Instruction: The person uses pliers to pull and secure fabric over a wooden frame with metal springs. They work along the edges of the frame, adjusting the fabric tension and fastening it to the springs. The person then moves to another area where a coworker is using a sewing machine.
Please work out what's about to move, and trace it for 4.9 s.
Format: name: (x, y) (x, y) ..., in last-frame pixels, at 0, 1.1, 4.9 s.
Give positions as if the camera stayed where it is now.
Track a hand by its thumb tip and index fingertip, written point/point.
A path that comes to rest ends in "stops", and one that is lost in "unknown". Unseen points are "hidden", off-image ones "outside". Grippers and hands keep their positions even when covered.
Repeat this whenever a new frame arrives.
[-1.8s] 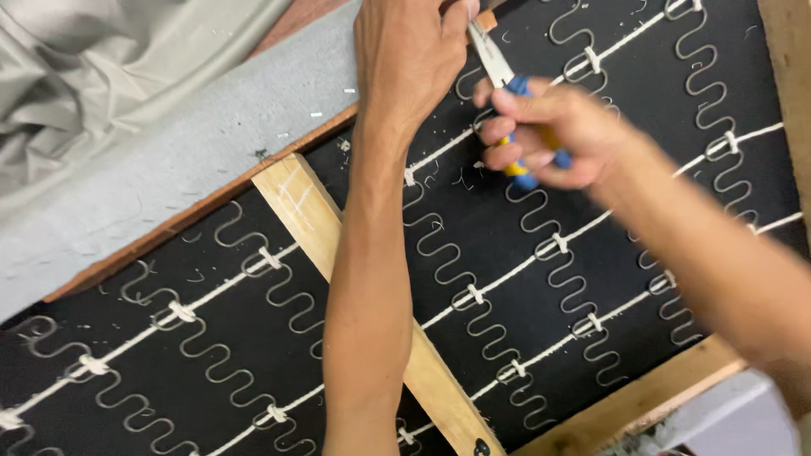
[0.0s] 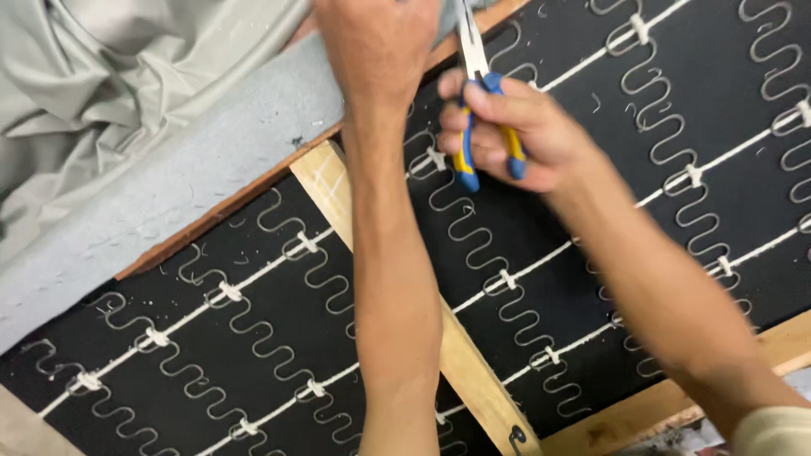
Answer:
blue and yellow needle-nose pliers: (483, 91) (521, 148) (469, 108)
left hand: outside outside/(429, 6) unknown
right hand: (471, 95)/(441, 94) (525, 153)/(520, 120) (464, 136)/(477, 108)

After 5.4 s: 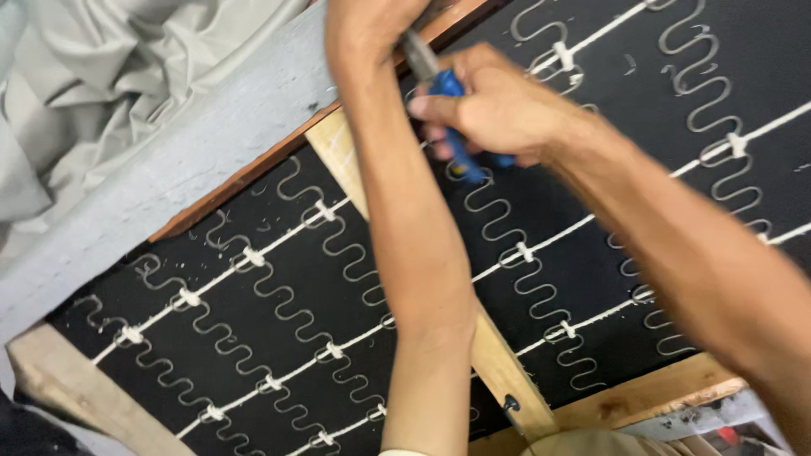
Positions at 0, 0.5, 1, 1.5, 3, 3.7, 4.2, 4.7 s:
blue and yellow needle-nose pliers: (446, 96) (430, 105) (411, 61) (401, 91) (457, 133) (430, 113) outside (674, 140)
light blue-gray upholstery fabric: hidden (221, 134) (160, 181) stops
right hand: (421, 107)/(427, 108) (417, 105)/(410, 118) (438, 107)/(439, 68) (367, 79)/(365, 90) (433, 156)/(423, 151) (405, 118)/(420, 113) outside (670, 144)/(676, 107)

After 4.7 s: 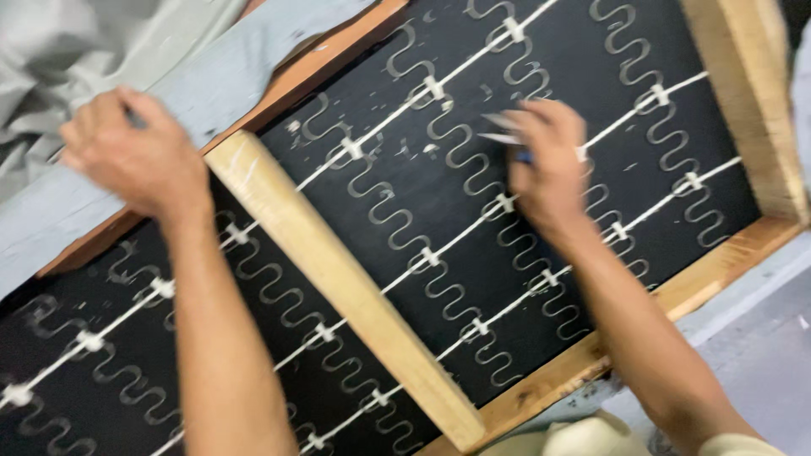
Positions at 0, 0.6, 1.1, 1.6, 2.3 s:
blue and yellow needle-nose pliers: (522, 143) (489, 124) (490, 125) (491, 125) (485, 126)
left hand: (127, 105)/(129, 104) (123, 105)/(119, 100) (127, 89)/(128, 99) (132, 101)/(129, 101) (418, 150)/(390, 114)
right hand: (522, 147)/(516, 116) (489, 134)/(483, 111) (500, 137)/(488, 124) (493, 138)/(489, 119) (484, 142)/(484, 114)

